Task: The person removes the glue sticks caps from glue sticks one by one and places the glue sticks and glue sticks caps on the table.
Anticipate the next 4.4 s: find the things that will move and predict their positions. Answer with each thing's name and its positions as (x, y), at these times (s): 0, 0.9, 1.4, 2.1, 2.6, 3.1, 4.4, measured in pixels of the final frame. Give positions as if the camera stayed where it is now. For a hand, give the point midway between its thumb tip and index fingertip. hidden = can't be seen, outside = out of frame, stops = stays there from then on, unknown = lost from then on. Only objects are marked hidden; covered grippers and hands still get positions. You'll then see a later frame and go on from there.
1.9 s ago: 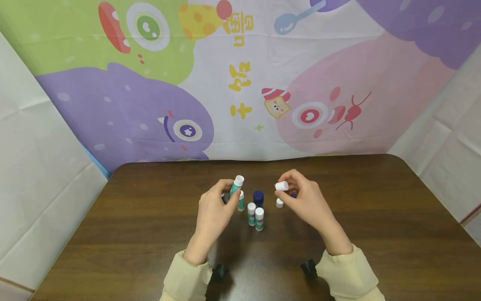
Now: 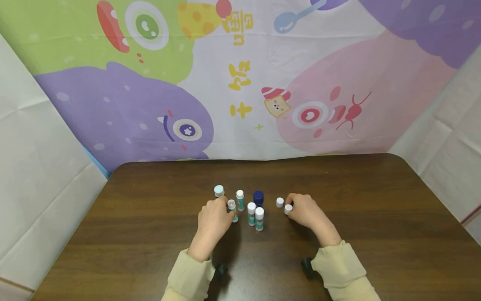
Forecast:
green glue stick: (259, 222) (259, 222) (259, 222) (259, 222) (260, 224) (263, 218) (252, 205)
white glue stick cap: (259, 212) (259, 212) (259, 212) (259, 212) (261, 214) (268, 206) (267, 201)
left hand: (227, 209) (228, 209) (229, 206) (239, 203) (241, 207) (246, 207) (257, 202)
right hand: (283, 206) (284, 206) (283, 203) (258, 211) (256, 213) (263, 206) (258, 201)

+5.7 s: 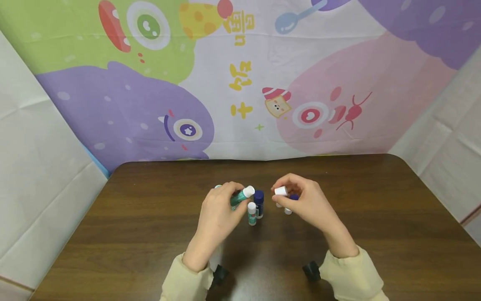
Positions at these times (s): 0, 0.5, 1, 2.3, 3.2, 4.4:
green glue stick: (242, 196) (229, 190) (221, 194) (220, 215) stops
white glue stick cap: (281, 191) (290, 188) (294, 191) (300, 209) (302, 213) (301, 215)
left hand: (243, 193) (230, 188) (220, 190) (217, 207) stops
right hand: (269, 192) (279, 187) (287, 188) (294, 207) (296, 211) (295, 207)

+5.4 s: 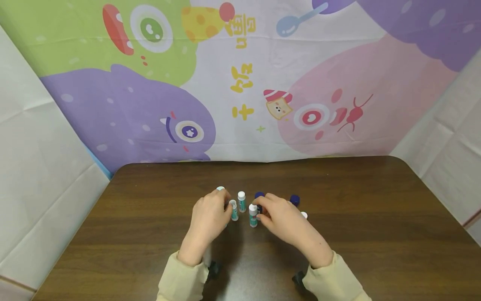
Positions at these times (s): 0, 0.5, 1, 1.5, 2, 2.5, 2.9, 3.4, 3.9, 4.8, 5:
green glue stick: (253, 219) (255, 220) (258, 226) (255, 216) (249, 210) (249, 208) (247, 207) (244, 201) (244, 201) (243, 217) (242, 220)
white glue stick cap: (253, 209) (255, 211) (259, 216) (262, 210) (261, 205) (262, 207) (263, 205) (289, 186) (299, 191) (305, 205) (306, 206)
left hand: (228, 200) (235, 205) (239, 207) (246, 209) (252, 206) (252, 207) (250, 207) (245, 200) (244, 199) (239, 214) (237, 215)
right hand: (253, 207) (251, 211) (254, 214) (257, 208) (257, 204) (259, 205) (260, 202) (283, 186) (293, 189) (299, 201) (300, 202)

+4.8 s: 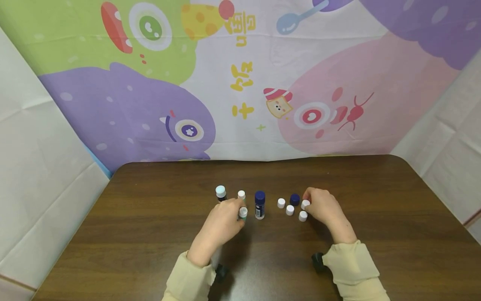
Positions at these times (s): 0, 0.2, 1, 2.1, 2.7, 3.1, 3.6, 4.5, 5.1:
large dark blue glue stick: (260, 211) (260, 211) (260, 211) (260, 211) (263, 214) (261, 211) (256, 203) (254, 200) (252, 200)
dark blue glue stick cap: (260, 196) (260, 196) (260, 196) (260, 196) (266, 204) (266, 202) (271, 198) (270, 201) (269, 202)
left hand: (238, 213) (237, 214) (239, 216) (245, 201) (248, 202) (252, 200) (260, 200) (256, 195) (254, 196)
right hand: (300, 200) (300, 201) (299, 202) (257, 196) (260, 201) (260, 200) (262, 199) (258, 198) (258, 201)

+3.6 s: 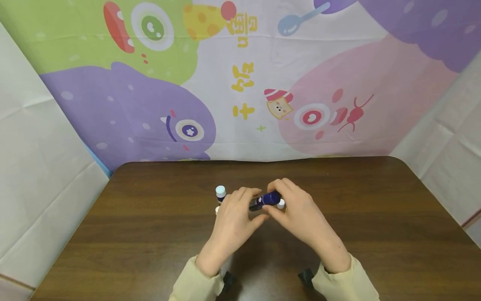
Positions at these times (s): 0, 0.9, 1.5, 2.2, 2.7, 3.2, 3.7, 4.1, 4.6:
large dark blue glue stick: (256, 203) (254, 199) (253, 200) (250, 197) (230, 187) (217, 187) (209, 190) (209, 199) (210, 203)
dark blue glue stick cap: (271, 198) (270, 200) (269, 202) (271, 202) (289, 189) (296, 190) (295, 199) (279, 212) (272, 215)
left hand: (260, 200) (256, 195) (254, 196) (249, 194) (234, 184) (219, 183) (210, 187) (208, 194) (207, 199)
right hand: (262, 199) (258, 198) (258, 201) (260, 200) (276, 186) (285, 188) (286, 199) (273, 207) (265, 210)

